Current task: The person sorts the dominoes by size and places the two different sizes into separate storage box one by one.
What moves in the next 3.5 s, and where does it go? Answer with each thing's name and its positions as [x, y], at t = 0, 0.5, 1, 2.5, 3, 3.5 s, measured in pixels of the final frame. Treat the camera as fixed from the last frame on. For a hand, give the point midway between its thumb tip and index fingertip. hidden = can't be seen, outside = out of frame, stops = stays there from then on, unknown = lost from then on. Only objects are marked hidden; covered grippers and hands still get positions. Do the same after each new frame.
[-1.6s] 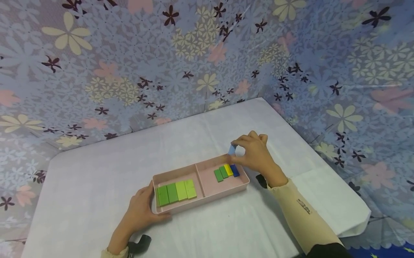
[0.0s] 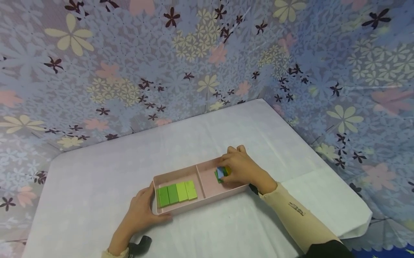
right hand: [223, 173] [223, 175] [220, 176] [222, 177] [223, 182] [224, 181]

